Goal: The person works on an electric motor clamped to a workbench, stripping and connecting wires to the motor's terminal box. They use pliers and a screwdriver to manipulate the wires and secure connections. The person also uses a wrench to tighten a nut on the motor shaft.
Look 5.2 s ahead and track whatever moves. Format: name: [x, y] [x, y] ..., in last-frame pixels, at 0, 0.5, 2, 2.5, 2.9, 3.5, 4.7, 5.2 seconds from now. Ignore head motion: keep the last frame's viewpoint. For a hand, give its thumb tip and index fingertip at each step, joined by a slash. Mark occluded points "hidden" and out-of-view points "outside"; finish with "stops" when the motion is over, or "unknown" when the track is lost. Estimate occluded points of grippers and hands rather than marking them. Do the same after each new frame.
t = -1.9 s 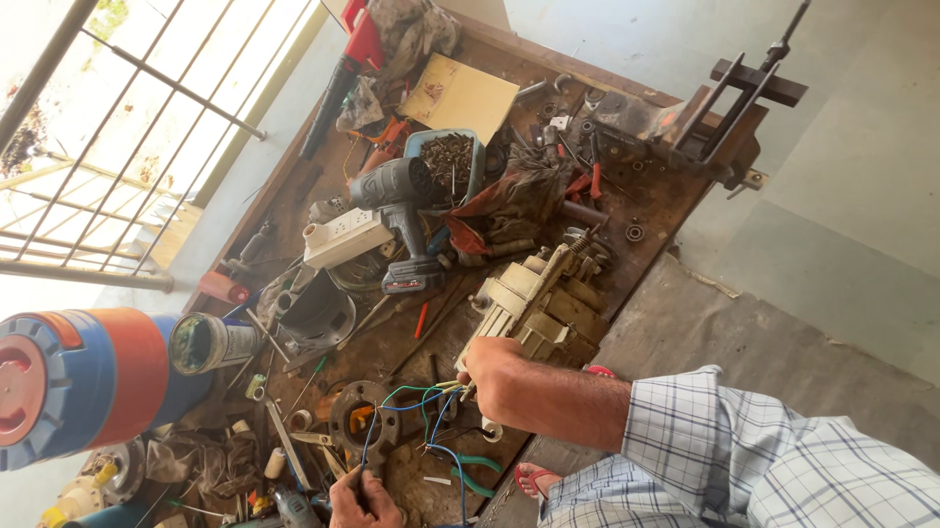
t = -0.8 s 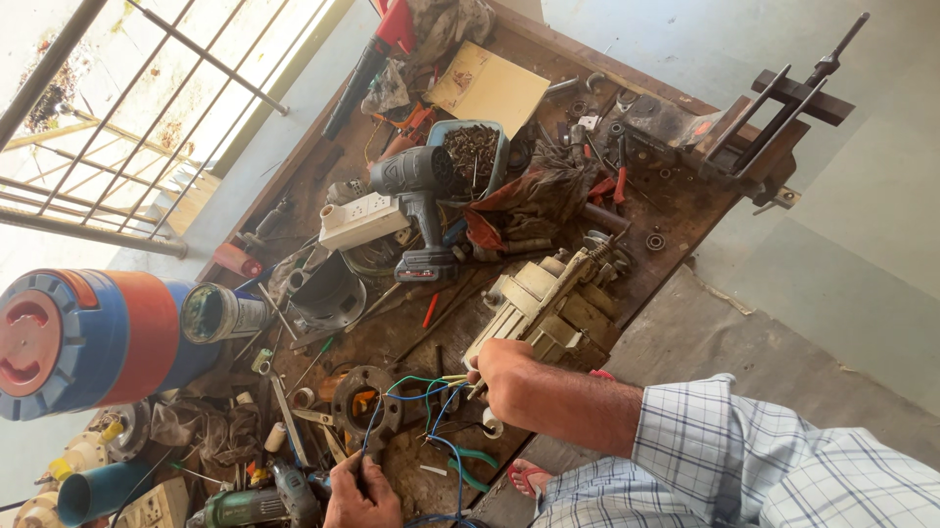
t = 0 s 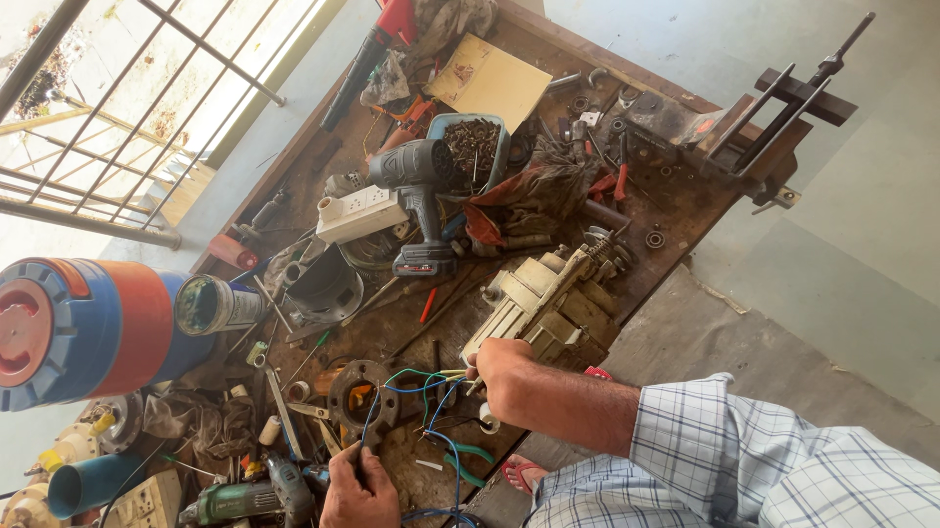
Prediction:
right hand: [488, 354]/[471, 363] [488, 350]/[476, 358] [499, 349]/[492, 355] stops

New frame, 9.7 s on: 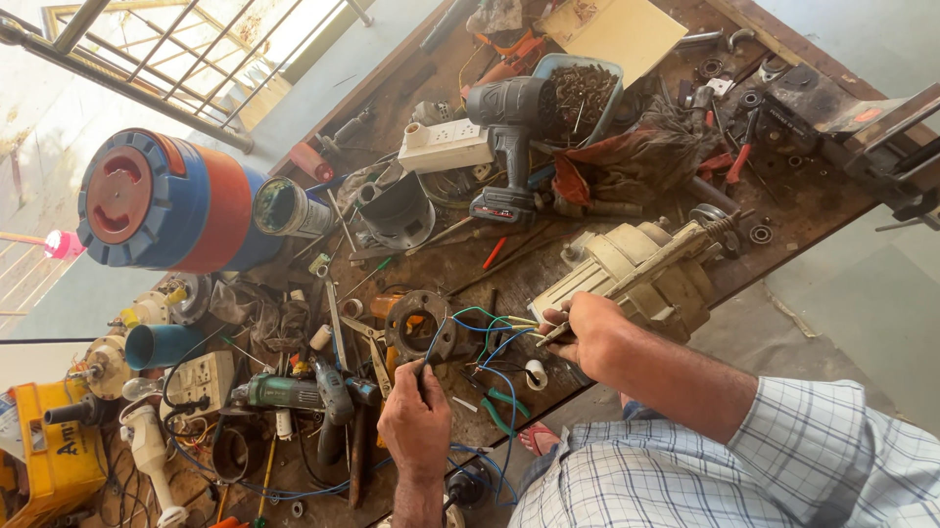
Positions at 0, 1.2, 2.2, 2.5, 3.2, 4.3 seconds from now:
blue test lead wire with black grip: [420, 373] [420, 376] [420, 375] [419, 373] [393, 380] [392, 388]
left hand: [428, 371]/[422, 367] [428, 373]/[421, 371] [429, 370]/[422, 367] [427, 370]/[421, 366] [405, 371]/[400, 368] [403, 382]/[395, 381]

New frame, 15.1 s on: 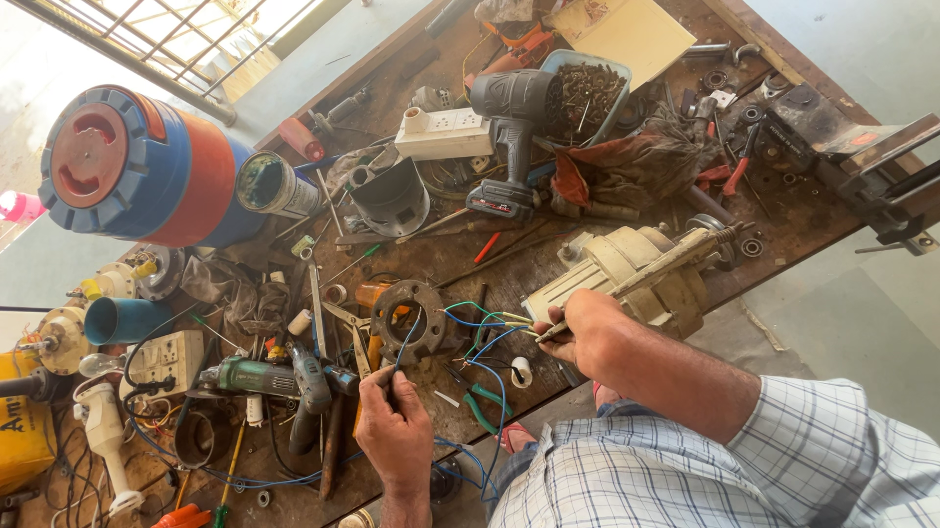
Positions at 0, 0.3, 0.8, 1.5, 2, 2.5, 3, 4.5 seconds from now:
blue test lead wire with black grip: [389, 381] [388, 380] [392, 380] [396, 377] [395, 380] [408, 376] [357, 386] [308, 467]
left hand: [400, 375]/[396, 374] [399, 374]/[393, 373] [403, 374]/[396, 372] [406, 373]/[399, 368] [403, 375]/[397, 370] [416, 369]/[409, 364] [368, 383]/[367, 380] [300, 468]/[312, 458]
right hand: [577, 311]/[560, 312] [575, 311]/[558, 311] [567, 315]/[554, 311] [563, 307]/[550, 311] [567, 302]/[565, 312] [568, 301]/[566, 311] [571, 297]/[568, 307] [658, 485]/[645, 486]

